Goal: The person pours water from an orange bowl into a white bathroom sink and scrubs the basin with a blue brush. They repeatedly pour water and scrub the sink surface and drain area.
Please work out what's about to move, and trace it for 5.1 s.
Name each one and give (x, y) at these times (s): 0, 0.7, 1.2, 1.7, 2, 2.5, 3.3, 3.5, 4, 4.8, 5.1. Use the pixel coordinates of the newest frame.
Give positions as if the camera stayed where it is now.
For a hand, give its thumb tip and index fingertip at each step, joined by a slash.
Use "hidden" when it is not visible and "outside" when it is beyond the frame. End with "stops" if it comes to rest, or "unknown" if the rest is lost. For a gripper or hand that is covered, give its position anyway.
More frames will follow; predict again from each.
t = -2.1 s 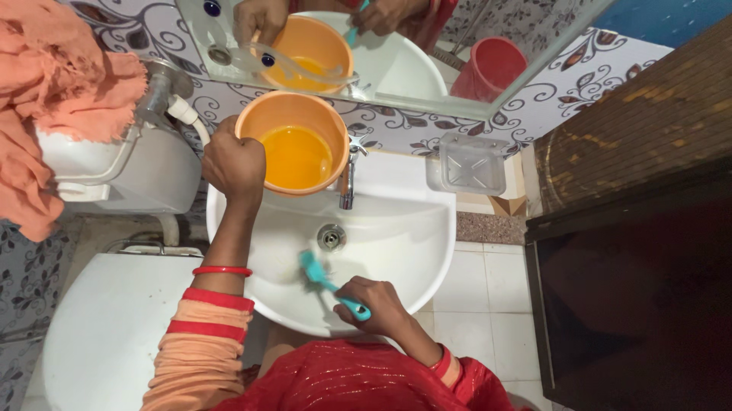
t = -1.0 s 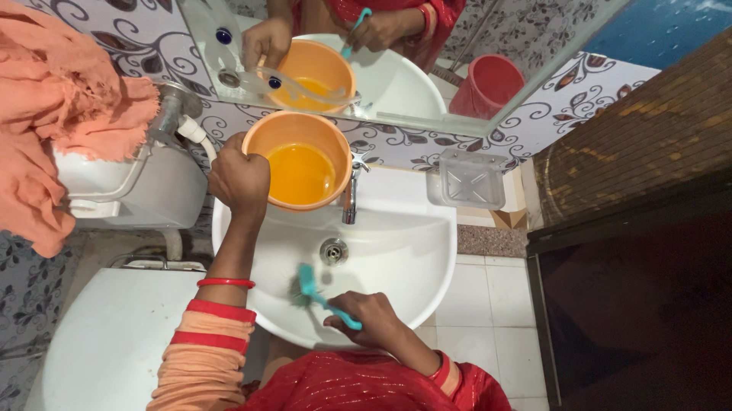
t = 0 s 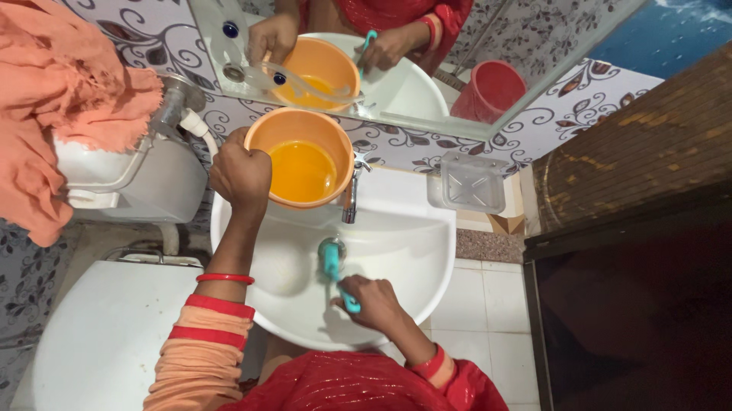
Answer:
turquoise scrub brush: (337, 279) (343, 270) (331, 292) (328, 293) (328, 296) (336, 284) (347, 269) (336, 295) (346, 272) (347, 272) (336, 291)
right hand: (333, 304)/(342, 291) (333, 303)/(347, 291) (331, 310)/(337, 295) (332, 309)/(339, 295) (332, 306)/(338, 292) (340, 305)/(341, 289) (349, 298)/(352, 287) (342, 309)/(340, 292) (348, 299)/(346, 282) (345, 303)/(350, 287) (337, 311)/(340, 294)

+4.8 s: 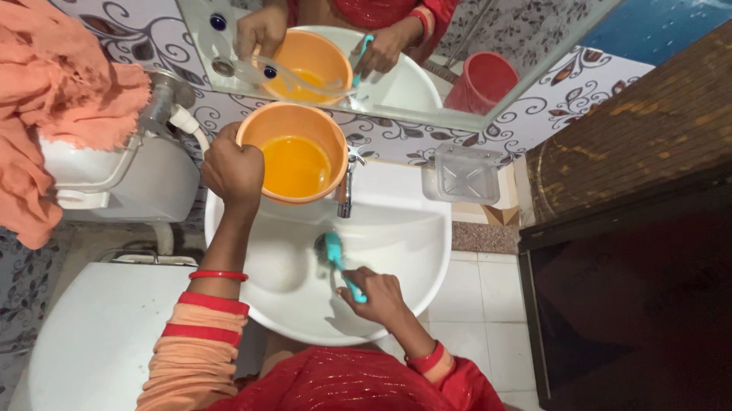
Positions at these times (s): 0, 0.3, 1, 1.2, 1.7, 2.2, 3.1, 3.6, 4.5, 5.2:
turquoise scrub brush: (342, 268) (331, 288) (336, 291) (341, 270) (325, 300) (320, 281) (284, 297) (290, 283) (302, 288) (307, 278)
right hand: (340, 300)/(345, 284) (332, 308)/(335, 291) (340, 317)/(341, 291) (342, 314)/(345, 288) (330, 323)/(330, 296) (316, 323)/(321, 298) (285, 333)/(290, 298) (286, 328)/(292, 293) (290, 330)/(300, 298) (293, 327)/(304, 295)

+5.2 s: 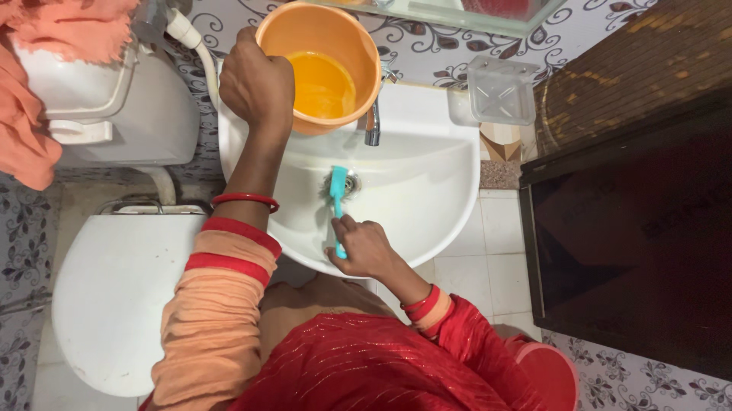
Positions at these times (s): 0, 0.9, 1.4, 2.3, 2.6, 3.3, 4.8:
turquoise scrub brush: (339, 211) (329, 237) (337, 226) (347, 227) stops
right hand: (330, 260)/(336, 229) (331, 267)/(335, 237) (332, 267)/(339, 243) (338, 269)/(345, 245) stops

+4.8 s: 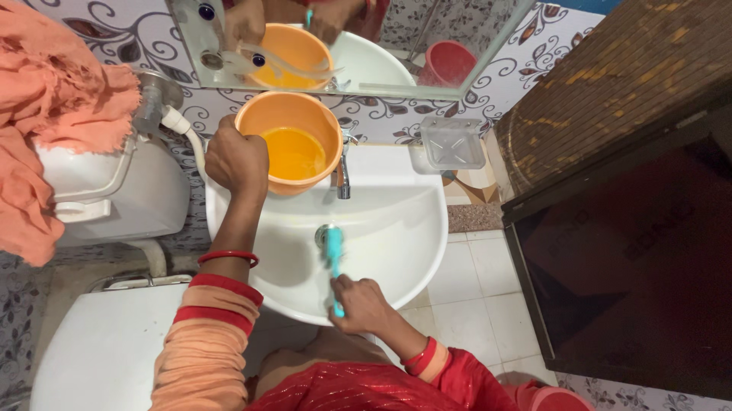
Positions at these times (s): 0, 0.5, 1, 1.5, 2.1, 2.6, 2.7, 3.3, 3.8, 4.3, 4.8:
orange plastic mug: (288, 140) (288, 140) (288, 138) (290, 140) (290, 141) (293, 144) (295, 145) (298, 144) (305, 141) stops
turquoise scrub brush: (335, 272) (334, 277) (321, 288) (337, 271) (325, 290) (338, 277) (349, 268) (362, 272) (366, 269) stops
left hand: (241, 138)/(236, 122) (240, 138)/(236, 121) (240, 136)/(236, 119) (242, 138)/(238, 121) (240, 138)/(236, 120) (243, 142)/(239, 124) (245, 144)/(240, 129) (257, 141)/(226, 137) (174, 203)/(104, 226) (296, 347)/(271, 360) (287, 350)/(274, 361)
right hand: (332, 316)/(332, 288) (331, 320)/(332, 293) (334, 323)/(328, 295) (337, 319)/(334, 292) (336, 320)/(332, 294) (349, 317)/(342, 290) (354, 310)/(348, 284) (377, 305)/(365, 279) (381, 303)/(369, 278) (383, 298)/(372, 274) (391, 298)/(377, 275)

